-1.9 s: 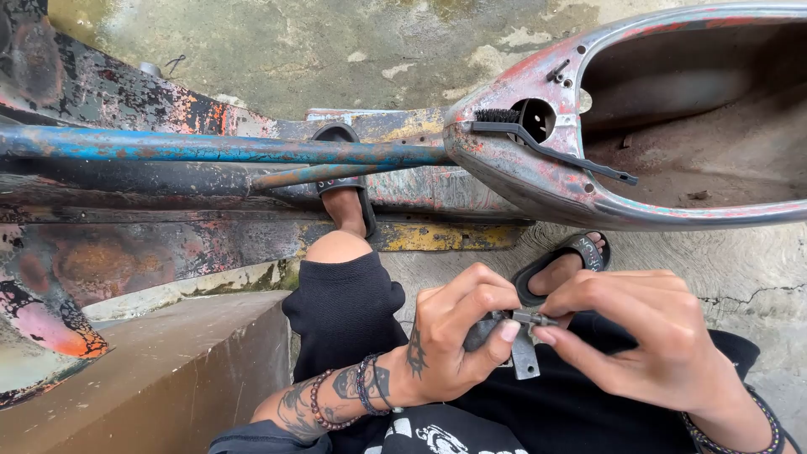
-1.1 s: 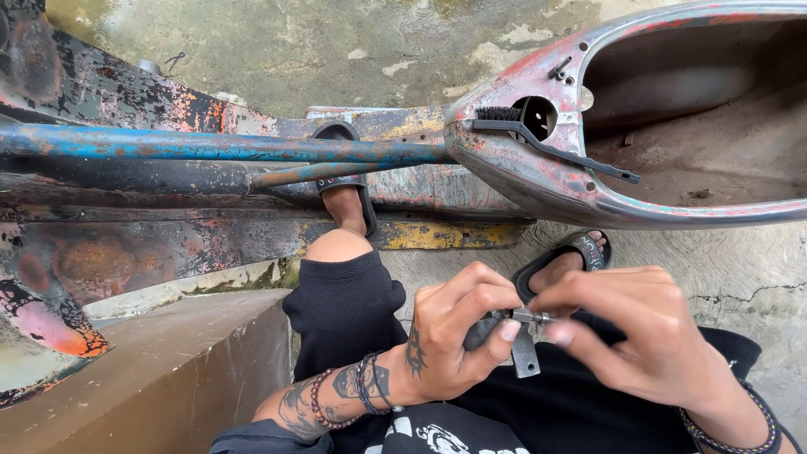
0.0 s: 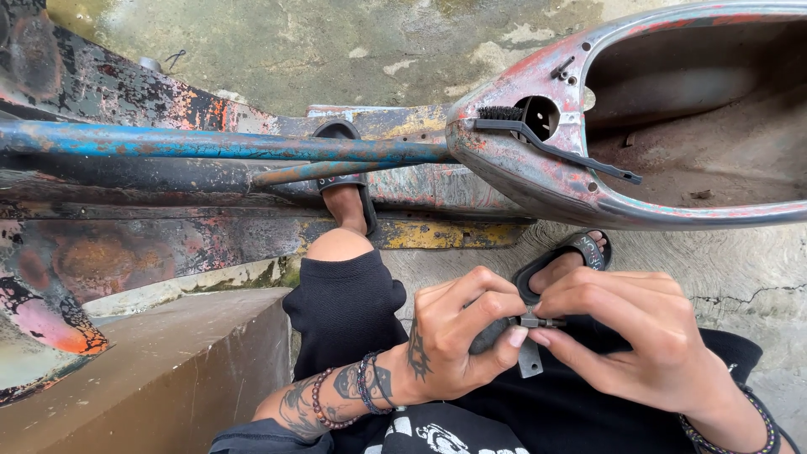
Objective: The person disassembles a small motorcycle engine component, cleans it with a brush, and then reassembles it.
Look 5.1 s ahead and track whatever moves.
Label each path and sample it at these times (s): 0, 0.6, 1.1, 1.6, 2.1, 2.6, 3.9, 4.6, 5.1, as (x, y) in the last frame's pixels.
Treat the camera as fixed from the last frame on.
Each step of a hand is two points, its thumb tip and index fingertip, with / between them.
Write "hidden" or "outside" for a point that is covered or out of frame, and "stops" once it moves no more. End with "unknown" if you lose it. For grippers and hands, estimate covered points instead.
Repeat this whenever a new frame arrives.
hollow threaded adjuster with nut: (541, 323) (535, 319) (542, 320) (537, 319) (545, 321) (538, 325) (549, 320) (547, 319) (568, 338)
left hand: (524, 325)/(522, 313) (521, 324)/(518, 311) (520, 324)/(518, 306) (521, 326)/(523, 313) (523, 325)/(520, 313) (521, 331)/(526, 316) (520, 324)/(522, 311) (524, 321)/(522, 310) (508, 320)/(500, 278)
right hand: (536, 335)/(547, 319) (550, 316)/(554, 313) (537, 341)/(555, 310) (547, 331)/(546, 314) (543, 336)/(560, 321) (545, 324)/(546, 323) (541, 340)/(557, 312) (531, 335)/(537, 301) (562, 353)/(558, 334)

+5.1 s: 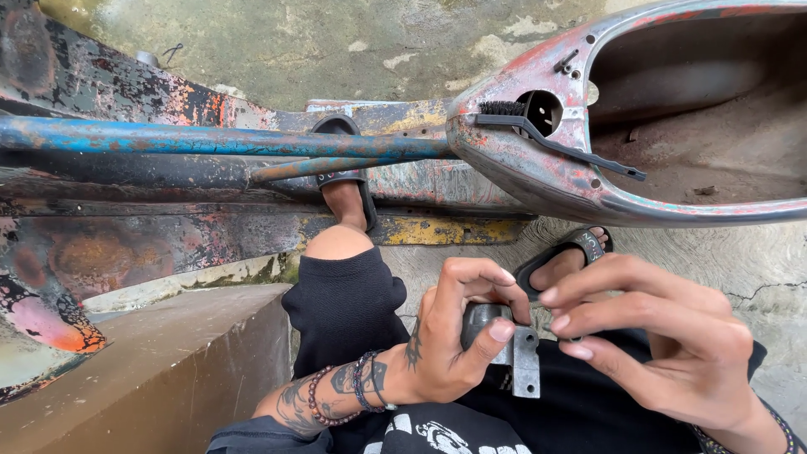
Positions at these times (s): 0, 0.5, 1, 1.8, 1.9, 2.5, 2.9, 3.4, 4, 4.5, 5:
hollow threaded adjuster with nut: (571, 337) (558, 341) (547, 344) hidden hidden hidden (540, 346) (546, 345) hidden hidden hidden
left hand: (509, 319)/(502, 275) (510, 319)/(503, 275) (518, 318)/(500, 274) (516, 315)/(507, 278) (514, 316)/(505, 276) (512, 312)/(505, 277) (511, 314)/(502, 279) (515, 314)/(507, 280) (513, 316)/(511, 286) (518, 320)/(514, 289) (520, 320)/(517, 293)
right hand: (565, 353)/(561, 333) (551, 366)/(543, 343) (538, 364)/(560, 347) (561, 371)/(537, 353) (551, 368)/(546, 347) (553, 362)/(535, 346) (555, 374)/(546, 330) (534, 389)/(554, 330) (557, 371)/(540, 354) (552, 386)/(549, 363) (551, 381)/(547, 357)

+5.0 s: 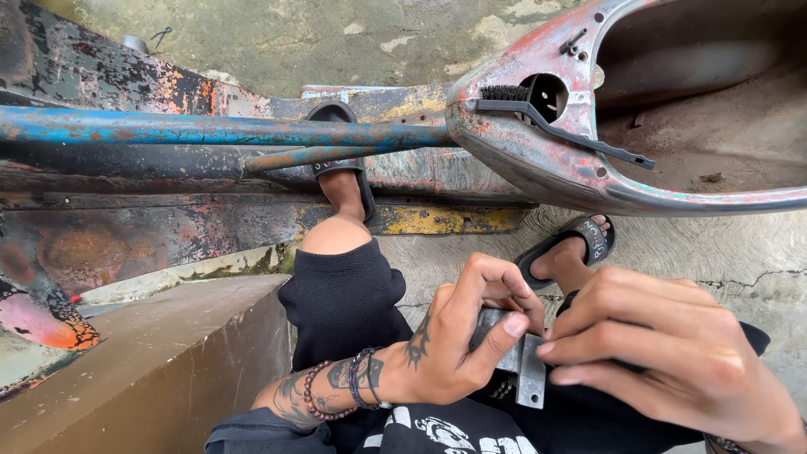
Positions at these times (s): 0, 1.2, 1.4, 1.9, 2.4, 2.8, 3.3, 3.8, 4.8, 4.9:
grey metal engine component with spring and disc: (513, 356) (486, 394) (487, 392) (480, 403) (478, 406) (479, 400) (519, 326) (499, 345) stops
hollow threaded adjuster with nut: hidden hidden (556, 353) (548, 355) (540, 357) (539, 340) (589, 269) (582, 317) (601, 296) (590, 303)
left hand: (524, 317)/(519, 289) (527, 307)/(550, 302) (528, 307)/(550, 305) (532, 306)/(554, 318) (531, 306)/(569, 297) (518, 295)/(551, 284) (509, 305)/(545, 243) (472, 320)/(557, 303) (487, 318)/(551, 304) (483, 314)/(550, 303)
right hand: (555, 380)/(551, 355) (552, 381)/(537, 379) (526, 388)/(562, 361) (536, 366)/(545, 356) (540, 351)/(543, 353) (559, 420)/(516, 312) (581, 309)/(572, 256) (590, 328)/(601, 320) (611, 300)/(608, 312) (599, 299)/(601, 301)

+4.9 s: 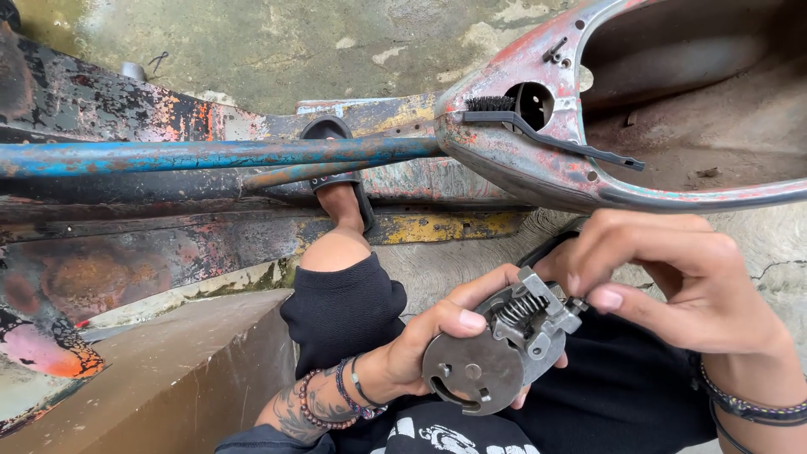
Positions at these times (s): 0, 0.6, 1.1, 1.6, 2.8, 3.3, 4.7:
grey metal engine component with spring and disc: (496, 348) (498, 346) (497, 348) (500, 354) (499, 351) (503, 340) (501, 310)
hollow threaded adjuster with nut: (577, 305) (575, 305) (577, 310) (581, 319) (581, 310) (577, 293) (551, 244)
left hand: (473, 321)/(542, 306) (473, 329)/(536, 293) (471, 331)/(540, 295) (477, 337)/(543, 303) (475, 334)/(541, 298) (477, 339)/(536, 290) (490, 322)/(521, 225)
right hand: (586, 302)/(588, 303) (586, 305)/(581, 299) (584, 323)/(583, 305) (575, 310)/(596, 312) (591, 317)/(584, 313) (577, 301)/(575, 290) (575, 61)/outside

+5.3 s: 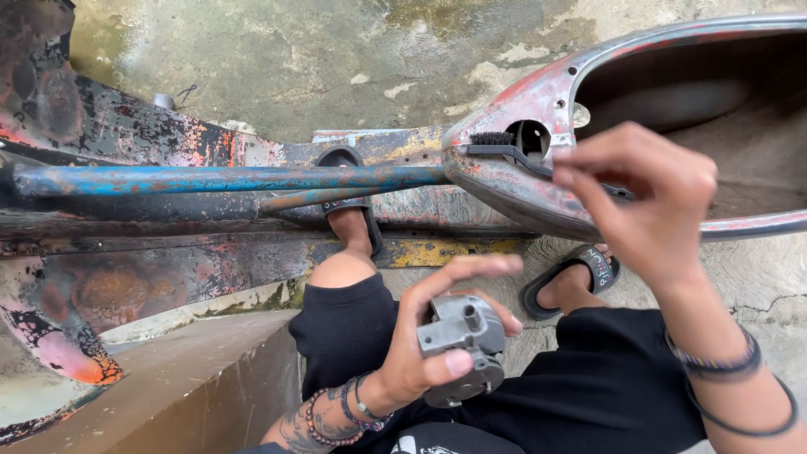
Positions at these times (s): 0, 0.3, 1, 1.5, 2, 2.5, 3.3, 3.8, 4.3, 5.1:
grey metal engine component with spring and disc: (462, 348) (467, 356) (464, 349) (468, 344) (469, 343) (469, 342) (467, 359) (449, 345) (441, 346) (441, 351)
hollow threaded adjuster with nut: (472, 317) (483, 339) (484, 322) (503, 334) (505, 334) (507, 332) (505, 353) (457, 329) (450, 330) (453, 339)
dark steel bolt with sleeve nut: (539, 212) (533, 282) (530, 291) (536, 297) (529, 300) (528, 297) (565, 292) (509, 334) (504, 327) (504, 336)
left hand: (465, 363)/(503, 264) (475, 380)/(524, 293) (473, 365)/(512, 306) (493, 377)/(516, 314) (493, 377)/(517, 312) (496, 371)/(511, 303) (506, 400)/(496, 339) (503, 354)/(505, 320) (493, 343)/(490, 326) (498, 353)/(494, 335)
right hand: (554, 173)/(559, 159) (551, 291)/(549, 278) (560, 306)/(558, 283) (559, 314)/(565, 279) (554, 318)/(557, 296) (537, 311)/(547, 291) (603, 317)/(606, 285) (539, 346)/(543, 333) (543, 348)/(554, 326) (549, 349)/(548, 332)

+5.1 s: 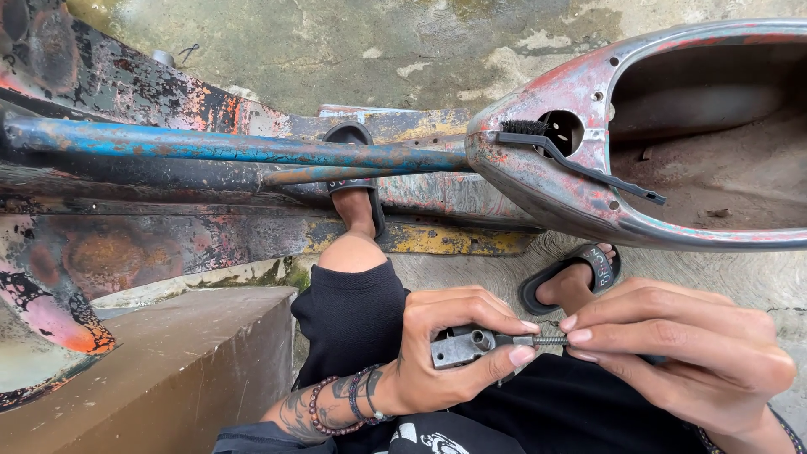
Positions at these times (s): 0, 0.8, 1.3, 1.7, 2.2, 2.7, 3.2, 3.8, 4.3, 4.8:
right hand: (581, 356)/(582, 339) (554, 333)/(572, 335) (573, 357)/(576, 332) (589, 357)/(591, 338) (579, 368)/(591, 324) (577, 354)/(569, 328) (569, 370)/(579, 324) (576, 336)/(583, 337) (576, 379)/(569, 322) (570, 362)/(583, 344)

